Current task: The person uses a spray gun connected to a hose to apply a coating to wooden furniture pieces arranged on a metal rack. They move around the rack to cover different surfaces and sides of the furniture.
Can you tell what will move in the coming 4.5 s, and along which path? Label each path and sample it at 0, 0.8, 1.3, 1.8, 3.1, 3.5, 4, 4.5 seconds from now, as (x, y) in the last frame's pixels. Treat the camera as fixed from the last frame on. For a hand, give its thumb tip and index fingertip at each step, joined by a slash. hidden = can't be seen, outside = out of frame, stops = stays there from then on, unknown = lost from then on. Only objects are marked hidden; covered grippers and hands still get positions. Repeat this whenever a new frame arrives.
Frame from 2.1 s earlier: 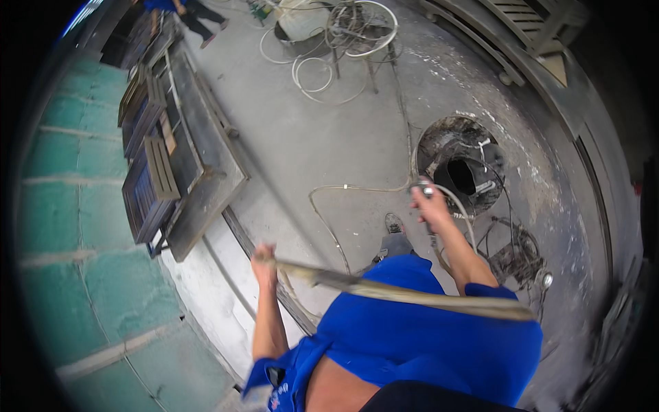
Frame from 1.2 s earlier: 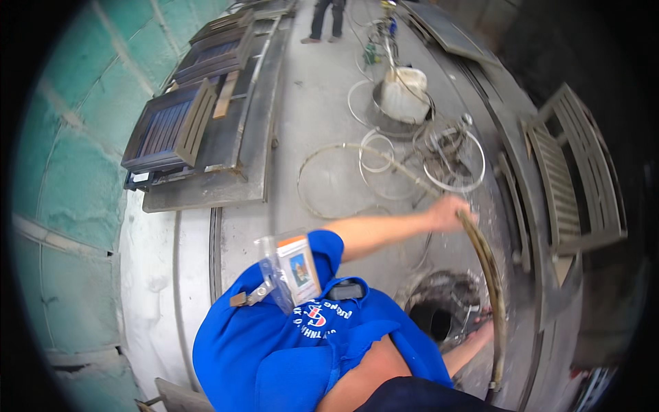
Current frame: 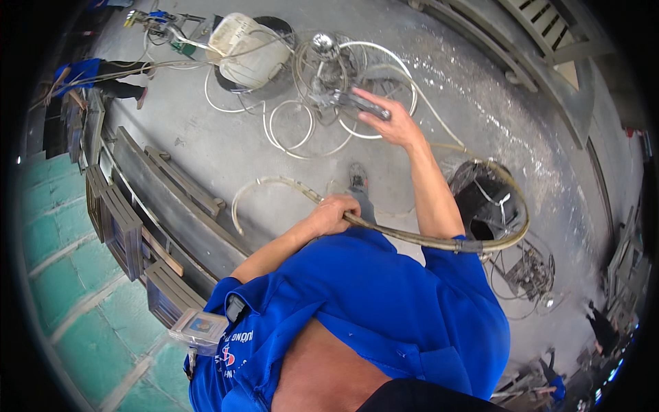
dark metal spray gun: (364, 105) (438, 253) (440, 308) (486, 315) hidden hidden hidden hidden
yellowish stained hose: (443, 243) (343, 295) (388, 275) (438, 339) (439, 287) (360, 259) (365, 252) (375, 214)
left hand: (351, 223)/(354, 215) (332, 214)/(338, 209) (393, 257)/(398, 253) (462, 314)/(468, 309) (483, 321)/(487, 317) (417, 271)/(419, 265) (471, 243)/(469, 235) (450, 229)/(455, 224)
right hand: (360, 115)/(356, 89) (430, 252)/(445, 247) (438, 304)/(449, 304) (484, 313)/(493, 311) (494, 289)/(502, 285) (483, 300)/(480, 288) (477, 286)/(471, 273) (480, 242)/(467, 232)

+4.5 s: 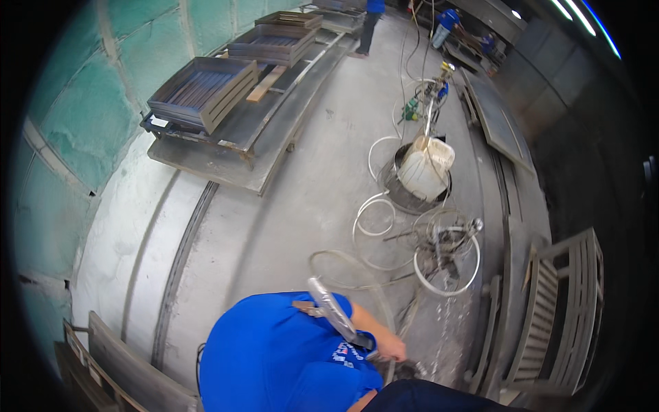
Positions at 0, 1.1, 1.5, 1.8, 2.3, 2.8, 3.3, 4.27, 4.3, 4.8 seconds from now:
gray cloth rag: hidden hidden (459, 264) (459, 264) (459, 264) (487, 272) (384, 187) (342, 53) (342, 49) (362, 30)
left hand: (387, 361)/(394, 362) (278, 254)/(276, 255) (279, 248)/(274, 246) (323, 260)/(317, 255) (305, 260)/(298, 256) (249, 214)/(247, 214) (322, 164)/(320, 161) (347, 68)/(345, 69) (346, 65)/(346, 65) (363, 44)/(364, 46)
right hand: (394, 389)/(384, 378) (378, 341)/(370, 343) (440, 308)/(438, 311) (461, 277)/(463, 277) (460, 269)/(457, 270) (495, 297)/(493, 300) (382, 214)/(386, 217) (348, 71)/(344, 73) (346, 66)/(341, 69) (367, 48)/(363, 51)

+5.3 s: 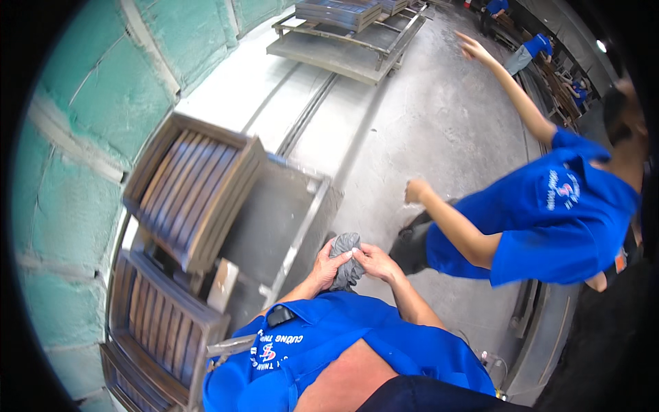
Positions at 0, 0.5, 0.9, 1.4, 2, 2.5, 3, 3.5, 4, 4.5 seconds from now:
gray cloth rag: (346, 257) (331, 118) (352, 61) (335, 27) (344, 22) (336, 26) (346, 23) (335, 29) (317, 46) (356, 53)
left hand: (350, 251)/(347, 237) (327, 126)/(316, 126) (349, 72)/(340, 71) (335, 31)/(327, 31) (351, 34)/(345, 29) (337, 30)/(330, 27) (358, 40)/(353, 36) (337, 43)/(331, 44) (310, 56)/(308, 60) (350, 65)/(345, 71)
right hand: (351, 251)/(347, 250) (404, 186)/(406, 188) (448, 131)/(450, 133) (427, 109)/(431, 118) (423, 86)/(428, 95) (427, 89)/(432, 98) (427, 90)/(432, 99) (424, 91)/(430, 100) (408, 87)/(410, 92) (356, 73)/(351, 71)

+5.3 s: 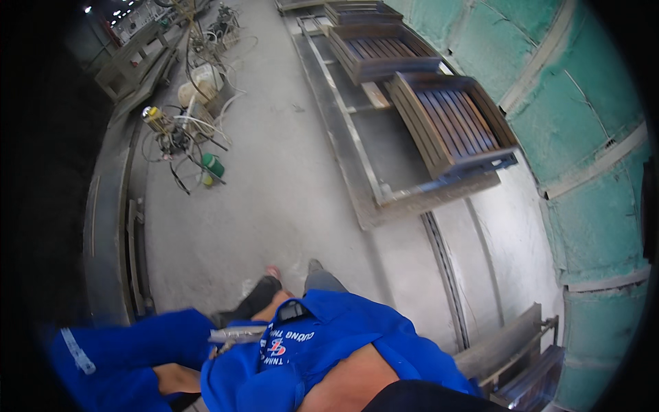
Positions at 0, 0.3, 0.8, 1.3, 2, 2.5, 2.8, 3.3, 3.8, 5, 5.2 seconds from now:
gray cloth rag: (400, 256) (375, 222) (313, 131) (260, 90) (251, 43) (222, 53) (209, 56) (207, 61) (208, 61) hidden hidden
gray wrapped spray gun: hidden hidden hidden hidden hidden hidden (209, 41) (209, 41) (210, 44) (208, 3) outside
white hose: hidden hidden hidden hidden (210, 39) (210, 39) (210, 39) (210, 39) (210, 39) (205, 6) (206, 4)
left hand: (285, 290)/(282, 290) (261, 268)/(261, 267) (290, 142)/(294, 147) (256, 85)/(254, 86) (245, 40)/(245, 44) (221, 49)/(220, 54) (207, 53)/(205, 58) (211, 58)/(209, 63) (212, 56)/(213, 58) (210, 16)/(211, 17) (216, 10)/(217, 11)
right hand: (423, 334)/(426, 329) (376, 222)/(382, 213) (316, 125)/(319, 120) (297, 92)/(299, 93) (309, 64)/(310, 65) (290, 28)/(292, 29) (286, 30)/(286, 33) (264, 10)/(265, 12) (255, 16)/(257, 19) (230, 22)/(228, 24) (215, 29)/(213, 33)

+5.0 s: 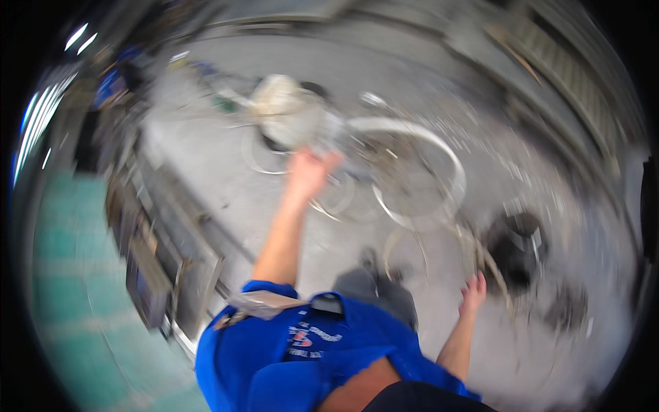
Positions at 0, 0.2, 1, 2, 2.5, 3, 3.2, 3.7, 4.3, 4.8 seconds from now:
gray wrapped spray gun: (335, 149) (299, 208) (383, 411) outside outside outside outside outside outside hidden
white hose: (457, 175) (427, 167) (396, 324) outside outside outside outside outside outside hidden
left hand: (335, 157)/(327, 158) (318, 185)/(319, 186) (367, 385)/(373, 368) outside outside outside outside outside outside outside
right hand: (472, 279)/(478, 273) (444, 209)/(445, 200) (392, 379)/(360, 381) outside outside outside outside outside outside outside

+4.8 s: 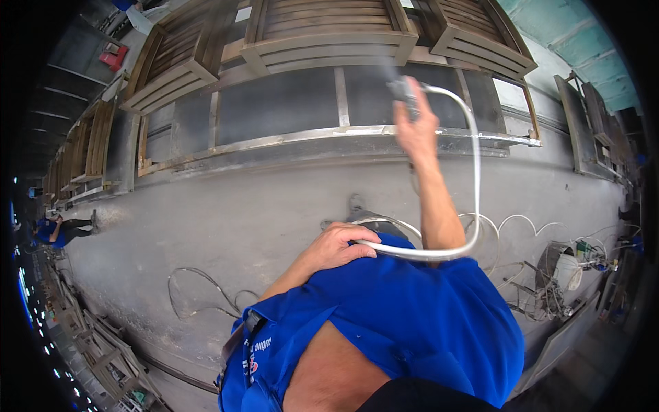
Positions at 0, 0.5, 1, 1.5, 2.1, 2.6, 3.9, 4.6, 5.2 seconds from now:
gray wrapped spray gun: (406, 96) (307, 104) (164, 109) (160, 125) (132, 143) (196, 153) (471, 356) (546, 305) (559, 284)
white hose: (465, 248) (407, 205) (219, 205) (184, 242) (173, 206) (204, 291) (447, 290) (520, 277) (543, 286)
left hand: (375, 254)/(379, 243) (317, 236)/(322, 227) (191, 254)/(195, 245) (164, 258)/(168, 253) (160, 256)/(165, 250) (169, 254)/(175, 249) (510, 257)/(511, 266) (574, 255)/(574, 259) (570, 257)/(570, 263)
right hand: (399, 103)/(409, 76) (302, 117)/(301, 91) (163, 116)/(158, 95) (160, 132)/(157, 112) (132, 150)/(129, 134) (188, 160)/(197, 135) (470, 351)/(471, 368) (549, 298)/(546, 308) (559, 279)/(561, 285)

